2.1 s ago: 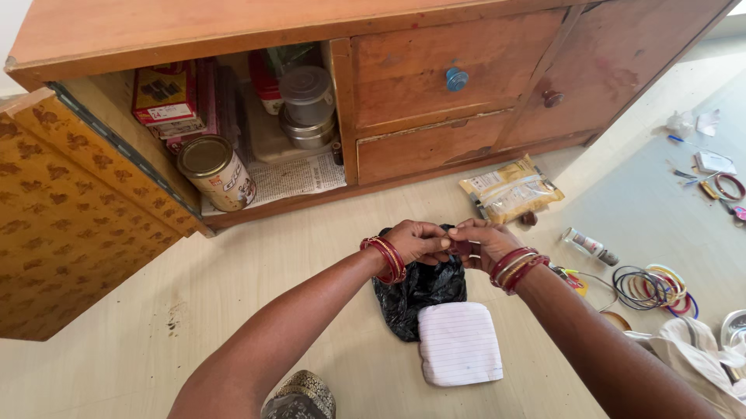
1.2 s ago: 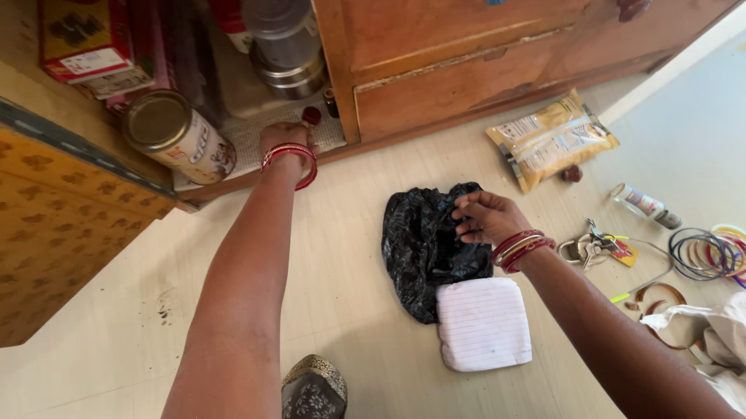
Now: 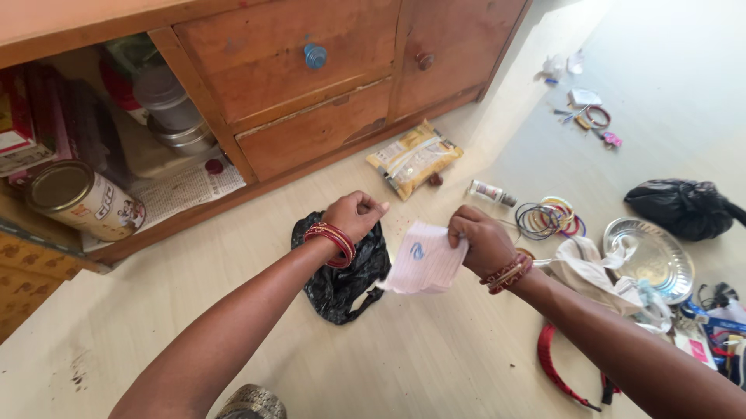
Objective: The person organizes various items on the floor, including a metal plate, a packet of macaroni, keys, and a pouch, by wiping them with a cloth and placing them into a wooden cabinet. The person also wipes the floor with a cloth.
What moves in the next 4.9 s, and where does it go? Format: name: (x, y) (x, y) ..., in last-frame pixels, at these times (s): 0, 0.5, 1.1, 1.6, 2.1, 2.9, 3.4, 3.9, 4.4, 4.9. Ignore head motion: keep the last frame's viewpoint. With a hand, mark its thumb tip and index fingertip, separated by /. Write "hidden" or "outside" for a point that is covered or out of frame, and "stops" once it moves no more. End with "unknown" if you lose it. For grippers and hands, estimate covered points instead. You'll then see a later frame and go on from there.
lined white paper: (424, 258) (438, 241) (528, 156) (538, 172) stops
metal tongue cleaner with neon tips: (515, 222) (515, 222) (515, 222) (515, 222) (515, 222) (491, 258) (536, 179) outside outside outside
left hand: (388, 207)/(374, 210) (427, 238)/(416, 209) (389, 198)/(383, 210) (425, 223)/(414, 208) (490, 228)/(480, 227) (494, 262)/(486, 259) (500, 178)/(498, 177) (335, 1)/outside (305, 8)/(313, 1) (330, 40)/(340, 24)
right hand: (453, 245)/(458, 242) (482, 244)/(478, 235) (551, 178)/(555, 173) (538, 205)/(521, 194) (599, 261)/(594, 257) (613, 298)/(616, 288) (573, 196)/(563, 175) (470, 10)/(467, 0) outside outside

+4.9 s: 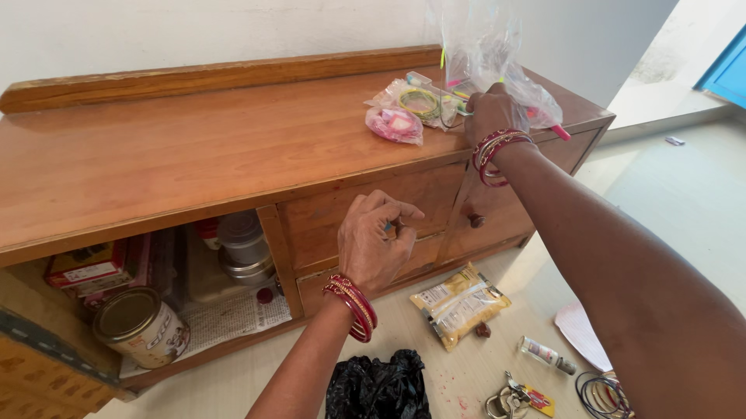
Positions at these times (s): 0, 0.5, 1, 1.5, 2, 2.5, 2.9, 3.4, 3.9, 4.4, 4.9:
bunch of colourful bangles: (604, 396) (604, 396) (604, 396) (604, 396) (618, 393) (633, 370) (668, 367) stops
round steel plate: outside outside outside outside outside outside outside outside outside (689, 389) (566, 350)
left hand: (404, 230)/(416, 219) (426, 259)/(433, 249) outside/(581, 417) outside outside outside/(596, 409) outside/(638, 418) outside outside/(652, 415) (681, 373)/(668, 359) (560, 331)/(546, 308)
right hand: (470, 118)/(467, 108) (494, 193)/(486, 177) outside outside outside/(645, 394) (620, 385)/(620, 376) (701, 410)/(694, 394) outside outside outside outside

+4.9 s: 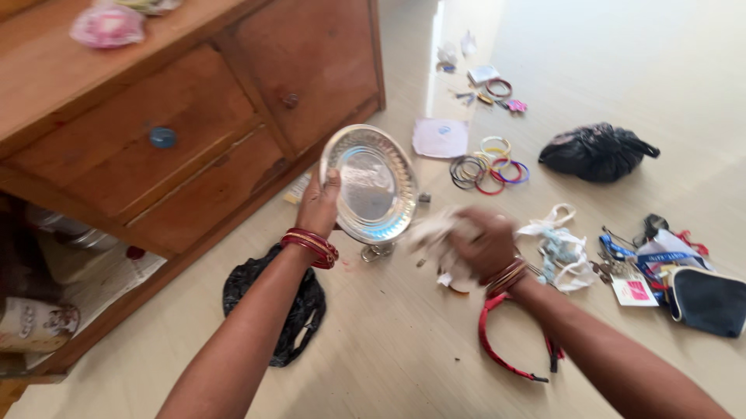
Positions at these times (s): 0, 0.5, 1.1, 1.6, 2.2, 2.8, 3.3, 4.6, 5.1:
off-white wiping cloth: (441, 236) (435, 111) (464, 131) (469, 149) (477, 199) (479, 101) (462, 298) hidden hidden
round steel plate: (368, 183) (398, 200) (390, 142) (395, 138) (394, 178) (423, 159) (342, 191) (41, 261) (21, 222)
steel tin stacked with a plastic jar: (76, 229) (76, 229) (76, 229) (76, 229) (76, 229) (76, 229) (76, 229) (58, 224) (96, 209)
left hand: (335, 168)/(335, 154) (354, 138)/(369, 123) (346, 123)/(353, 120) (333, 108)/(339, 88) (365, 152)/(357, 167) (362, 137)/(381, 137) (287, 173)/(298, 173) (57, 259)/(63, 274) (98, 233)/(123, 242)
right hand: (448, 235)/(448, 221) (378, 170)/(374, 116) (448, 134)/(442, 96) (448, 140)/(445, 133) (500, 139)/(481, 146) (476, 119)/(496, 92) (385, 241)/(350, 180) (63, 288)/(47, 236) (49, 253)/(10, 201)

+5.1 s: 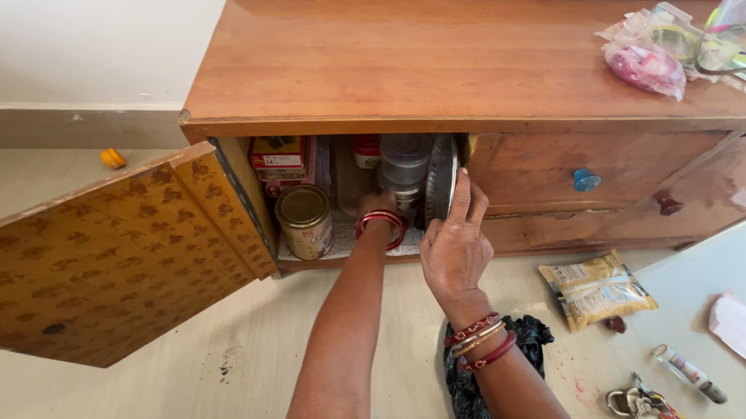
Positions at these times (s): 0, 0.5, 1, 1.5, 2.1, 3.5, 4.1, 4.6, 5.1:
round steel plate: (441, 183) (437, 172) (415, 174) (415, 166) hidden hidden (423, 146) hidden hidden
steel tin stacked with a plastic jar: (403, 170) (391, 170) (387, 165) (383, 168) (385, 163) (387, 165) (393, 164) (394, 166) (406, 173)
left hand: (390, 190)/(390, 205) (378, 185)/(366, 199) (395, 192)/(386, 198) (402, 166)/(422, 172) (378, 188)/(353, 168) (376, 193)/(366, 167) (390, 200)/(378, 173) (395, 207)/(380, 195) (592, 297)/(608, 294)
right hand: (441, 222)/(469, 170) (441, 192)/(458, 159) (399, 193)/(429, 159) (409, 174)/(434, 159) (417, 133)/(436, 121) (402, 170)/(415, 139) (402, 233)/(409, 193) (429, 255)/(425, 237) (682, 362)/(663, 337)

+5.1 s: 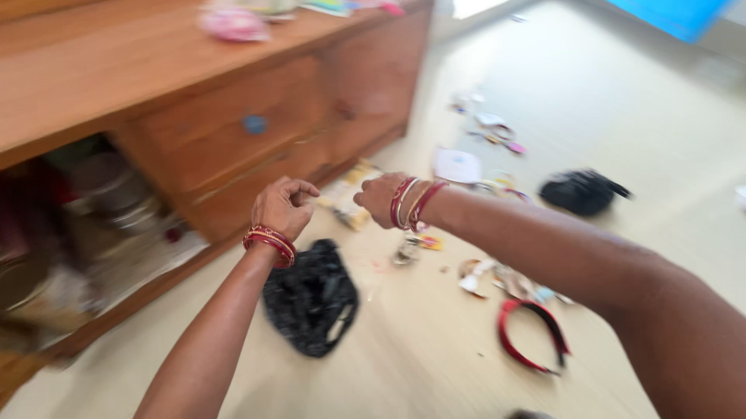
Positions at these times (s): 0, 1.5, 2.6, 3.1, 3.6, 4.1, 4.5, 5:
off-white wiping cloth: (516, 283) (492, 183) (472, 226) (472, 226) (472, 226) (472, 226) (472, 226) (495, 238)
white cloth strip with blue knot: (542, 292) (493, 227) (435, 222) stops
white toothpaste tube: hidden (524, 260) (519, 174) (406, 13) outside outside hidden hidden
left hand: (304, 204)/(314, 195) (481, 172)/(470, 168) (502, 180)/(477, 170) (289, 55)/(278, 35) (281, 51)/(256, 32) (281, 56)/(262, 47) (480, 206)/(471, 191) (484, 234)/(499, 216)
right hand: (380, 211)/(369, 202) (516, 264)/(530, 272) (542, 177)/(531, 184) (431, 39)/(425, 43) outside (401, 69)/(401, 56) (531, 229)/(526, 221) (547, 284)/(550, 287)

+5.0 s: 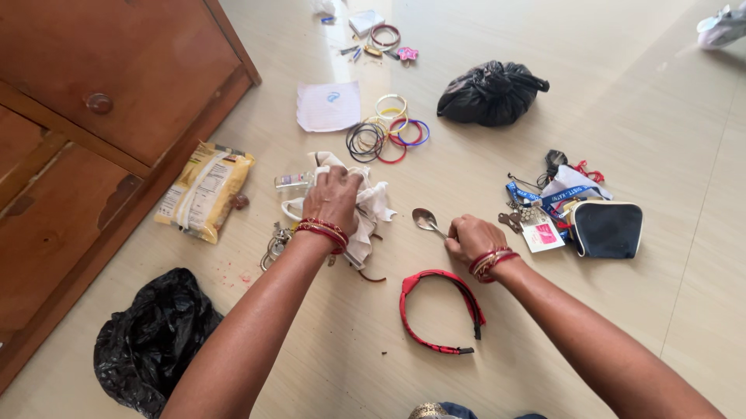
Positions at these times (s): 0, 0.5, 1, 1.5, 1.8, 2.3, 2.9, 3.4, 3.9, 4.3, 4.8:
off-white wiping cloth: (361, 209) (361, 208) (383, 169) (352, 135) (437, 184) (443, 207) (374, 186) (422, 196) (409, 196) (394, 187) (383, 222)
white cloth strip with blue knot: (294, 208) (294, 208) (317, 220) (327, 222) (327, 222) (327, 222) (327, 222) (327, 222) (327, 222) (327, 222) hidden
steel spoon: (436, 228) (433, 212) (426, 183) (416, 142) (440, 93) (506, 105) (435, 260) (462, 168) (535, 133) (494, 164) (522, 139)
red headband: (442, 311) (442, 311) (442, 311) (442, 311) (442, 311) (442, 311) (444, 310) (458, 229) (486, 149) (469, 174) (473, 152)
left hand: (347, 207)/(360, 178) (348, 213)/(344, 174) (394, 163)/(368, 128) (322, 113)/(322, 122) (442, 170)/(447, 157) (443, 204)/(436, 184) (375, 184)/(359, 172) (431, 193)/(423, 174) (409, 185)/(390, 169) (397, 175)/(372, 160) (371, 188)/(363, 171)
right hand: (449, 240)/(455, 239) (447, 220)/(450, 215) (412, 181)/(402, 177) (439, 163)/(436, 159) (455, 129)/(450, 126) (500, 119)/(497, 121) (441, 283)/(444, 254) (454, 191)/(452, 185) (512, 152)/(529, 147) (492, 184)/(506, 174) (497, 158)/(507, 154)

